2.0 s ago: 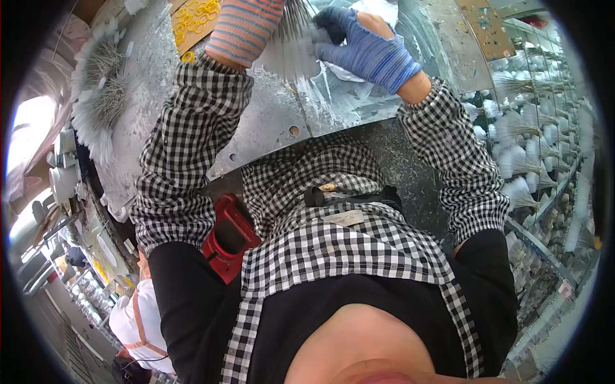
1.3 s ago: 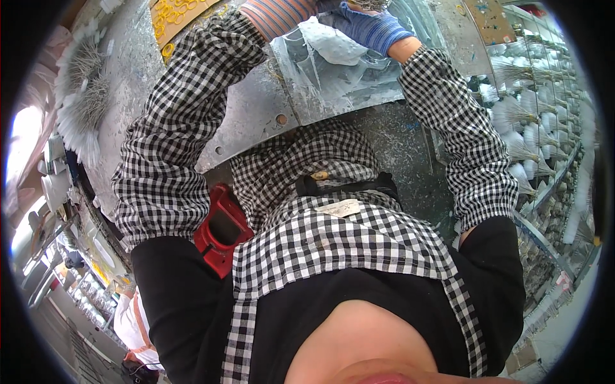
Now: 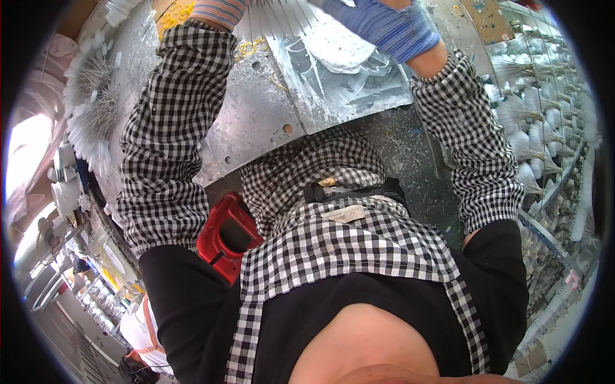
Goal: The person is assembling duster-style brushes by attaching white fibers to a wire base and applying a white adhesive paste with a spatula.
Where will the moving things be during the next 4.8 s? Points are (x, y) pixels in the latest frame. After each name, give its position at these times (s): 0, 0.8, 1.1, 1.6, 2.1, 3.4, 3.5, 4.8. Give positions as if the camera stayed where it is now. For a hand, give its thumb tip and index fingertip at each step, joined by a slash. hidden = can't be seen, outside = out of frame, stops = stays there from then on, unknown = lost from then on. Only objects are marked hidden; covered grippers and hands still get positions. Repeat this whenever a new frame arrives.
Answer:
rubber-banded bundle of white wire brushes: (281, 13) (285, 13) (287, 13) (360, 9) (360, 13) (282, 13) (286, 11) (254, 16)
left hand: outside outside outside outside (350, 3)/outside outside outside (252, 12)/outside
right hand: outside (307, 1)/outside (308, 4)/outside (326, 9)/outside (332, 23)/(337, 17) (309, 3)/outside (315, 5)/outside (322, 29)/(332, 8)

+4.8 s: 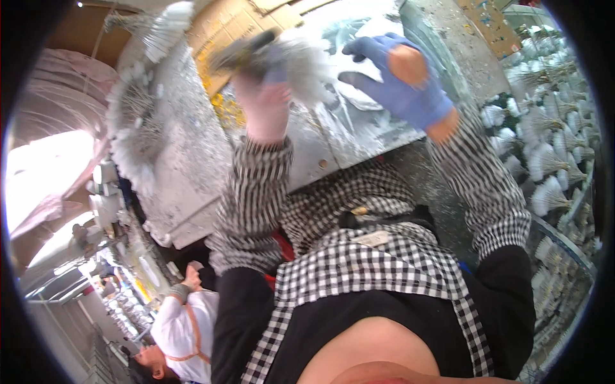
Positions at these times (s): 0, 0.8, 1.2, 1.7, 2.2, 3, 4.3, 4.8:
rubber-banded bundle of white wire brushes: (286, 65) (207, 150) (238, 158) (241, 158) (239, 142) (301, 93) (384, 73) (300, 74)
left hand: (284, 62)/(275, 40) (201, 169)/(209, 151) (211, 151)/(220, 133) (234, 158)/(208, 127) (235, 154)/(205, 111) (304, 58)/(288, 28) (366, 67)/(375, 56) (315, 69)/(309, 52)
right hand: (347, 73)/(354, 52) (327, 193)/(327, 185) (297, 148)/(298, 137) (271, 140)/(265, 140) (275, 137)/(268, 126) (326, 77)/(332, 61) (354, 74)/(354, 63) (348, 73)/(349, 62)

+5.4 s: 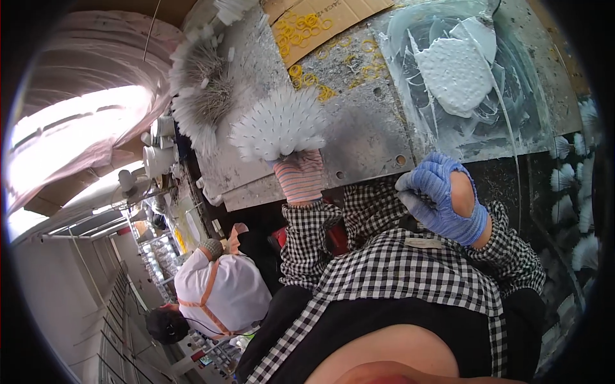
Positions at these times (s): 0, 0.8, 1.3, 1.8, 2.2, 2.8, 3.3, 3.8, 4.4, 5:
rubber-banded bundle of white wire brushes: (280, 126) (280, 129) (282, 130) (270, 135) (195, 92) (214, 74) (204, 87) (197, 54) outside hidden
fanned bundle of white wire brushes: hidden hidden hidden (67, 78) (67, 78) (67, 78) (67, 78) (67, 78) outside hidden
left hand: (262, 143)/(278, 126) (255, 149)/(272, 127) (258, 153)/(272, 133) (226, 139)/(234, 118) (159, 78)/(159, 74) (171, 72)/(176, 58) (178, 57)/(176, 49) (161, 26)/(173, 21) outside unknown
right hand: (408, 196)/(409, 188) (407, 199)/(406, 191) (406, 201)/(404, 193) (353, 135)/(348, 123) (149, 29)/(129, 30) (156, 43)/(155, 40) (163, 44)/(160, 42) unknown

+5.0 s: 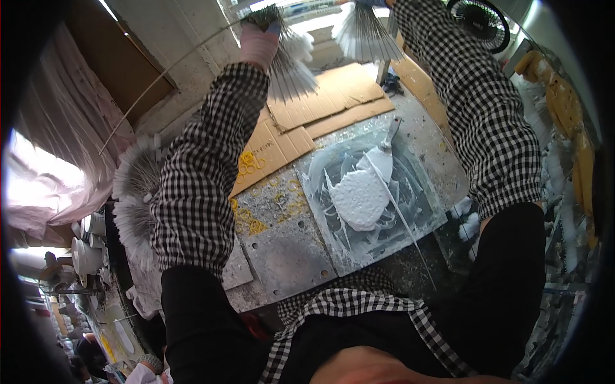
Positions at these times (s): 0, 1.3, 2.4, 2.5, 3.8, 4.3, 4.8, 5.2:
long thin spreading rod: (403, 219) (401, 197) (408, 192) (405, 192) (386, 220) (371, 233) (389, 211) (392, 209)
left hand: (279, 20)/(260, 18) (305, 260)/(305, 252) stops
right hand: outside (432, 243)/(431, 242) (445, 236)/(444, 228) (445, 238)/(444, 231) (426, 262)/(425, 255) (418, 270)/(417, 262) (429, 253)/(427, 246) (431, 250)/(431, 243)

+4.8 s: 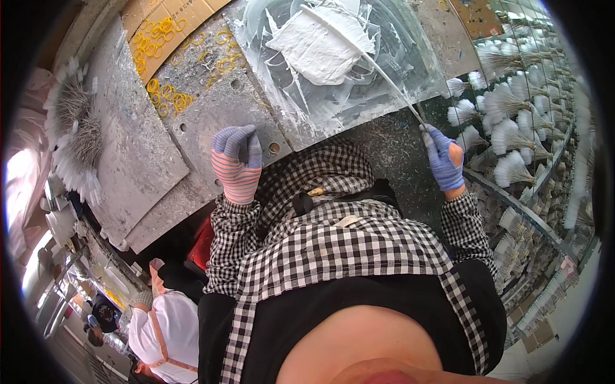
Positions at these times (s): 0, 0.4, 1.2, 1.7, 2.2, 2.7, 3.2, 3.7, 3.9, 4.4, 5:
loose bunch of white wire brushes: hidden hidden hidden hidden hidden (104, 168) (123, 194) (138, 200) (125, 195) (133, 150) (202, 122)
long thin spreading rod: (373, 63) (378, 60) (344, 94) (366, 60) (347, 42) stops
right hand: (427, 135)/(426, 126) (431, 131)/(430, 123) (413, 152)/(412, 142) (427, 126)/(424, 113) (431, 113)/(439, 92) (209, 136)/(195, 127) (111, 173)/(105, 167) (103, 151)/(96, 152) (95, 152)/(87, 144) (107, 185)/(90, 170) (109, 203)/(82, 190)

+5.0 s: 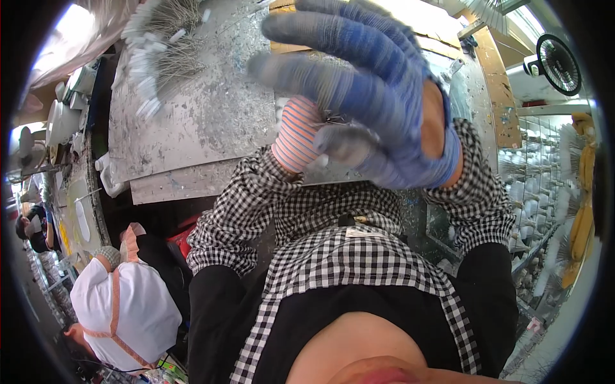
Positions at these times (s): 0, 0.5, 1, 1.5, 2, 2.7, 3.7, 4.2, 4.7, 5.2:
loose bunch of white wire brushes: (332, 120) (331, 116) (313, 125) hidden hidden hidden (427, 121) (413, 110) (411, 109) (419, 119)
left hand: (344, 118)/(344, 91) (351, 117)/(326, 68) (305, 97)/(319, 86) (338, 123)/(355, 106) (350, 113)/(368, 111) (358, 109)/(378, 100) (469, 89)/(479, 87) (464, 88)/(475, 87) (463, 85)/(475, 85) (463, 99)/(477, 97)
right hand: (311, 119)/(279, 72) (306, 167)/(280, 76) (300, 131)/(298, 110) (309, 129)/(309, 119) (312, 132)/(318, 117) (309, 130)/(316, 112) (410, 104)/(408, 88) (405, 96)/(410, 84) (403, 93)/(406, 85) (404, 92)/(421, 73)

